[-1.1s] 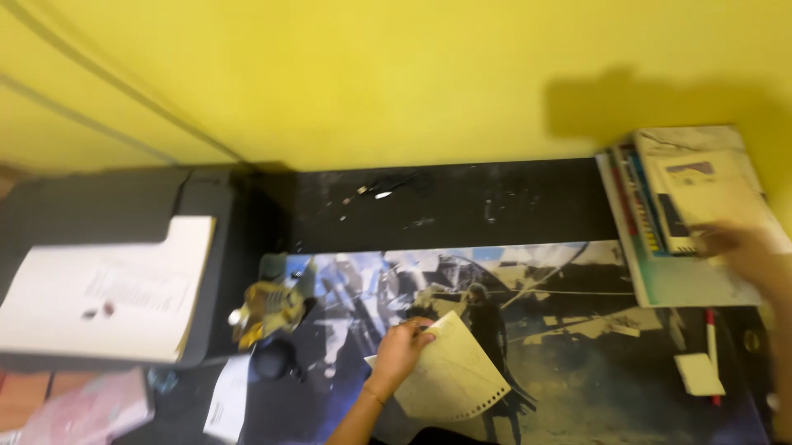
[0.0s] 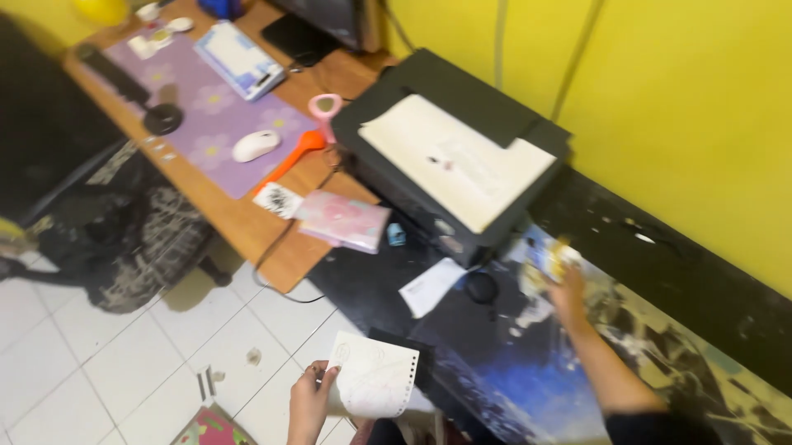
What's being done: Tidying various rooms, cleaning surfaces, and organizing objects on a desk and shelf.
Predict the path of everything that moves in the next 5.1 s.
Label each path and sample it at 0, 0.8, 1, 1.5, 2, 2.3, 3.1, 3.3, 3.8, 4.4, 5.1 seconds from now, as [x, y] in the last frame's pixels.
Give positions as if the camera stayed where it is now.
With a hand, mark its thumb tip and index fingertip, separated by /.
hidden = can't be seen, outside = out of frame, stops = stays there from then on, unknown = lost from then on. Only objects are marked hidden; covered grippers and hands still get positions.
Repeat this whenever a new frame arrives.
torn white notebook page: [374, 375] [202, 427] [155, 413] hidden hidden hidden hidden hidden hidden hidden hidden
gold spouted pouch: [553, 263] [323, 323] [255, 316] [166, 248] [196, 263] [149, 255] [113, 184] [73, 184] outside outside outside
orange plastic ladle: [290, 159] [290, 159] [290, 159] [290, 159] [290, 159] [307, 171] [149, 190] [128, 199] outside outside outside
left hand: [333, 367]/[331, 367] [169, 429]/[170, 438] [147, 431]/[150, 442] [224, 269]/[210, 260] [214, 273]/[203, 257] [165, 265]/[164, 255] [115, 192]/[143, 187] [75, 195]/[102, 187] outside outside outside
right hand: [542, 272]/[557, 263] [336, 322]/[340, 302] [272, 321]/[272, 291] [182, 262]/[179, 242] [267, 157]/[267, 151] [303, 158]/[308, 157] [139, 185]/[141, 187] [128, 177]/[134, 183] [93, 188]/[95, 194] [130, 257]/[140, 258] outside

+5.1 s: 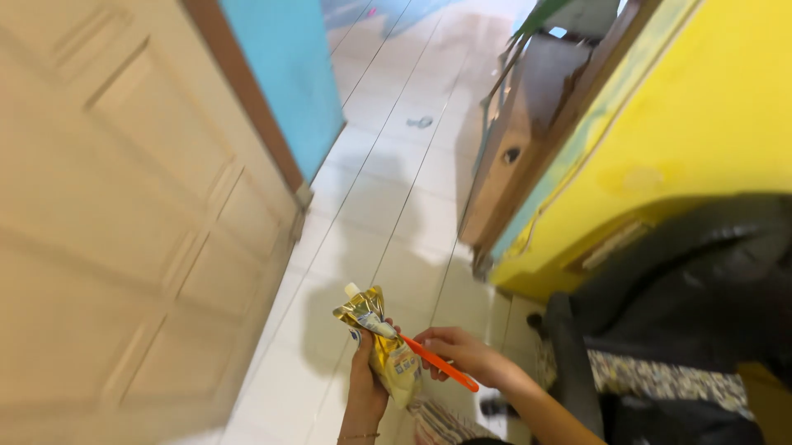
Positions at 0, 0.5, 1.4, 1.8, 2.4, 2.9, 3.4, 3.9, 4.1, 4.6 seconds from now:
gold spouted pouch: [381, 340] [350, 164] outside outside outside outside outside outside outside outside
orange plastic ladle: [427, 356] [379, 136] outside outside outside outside outside outside outside outside
left hand: [361, 333]/[383, 321] [334, 150]/[353, 150] [404, 2]/[425, 4] outside outside outside outside outside outside outside
right hand: [427, 341]/[414, 348] [392, 144]/[383, 148] outside outside outside outside outside outside outside outside

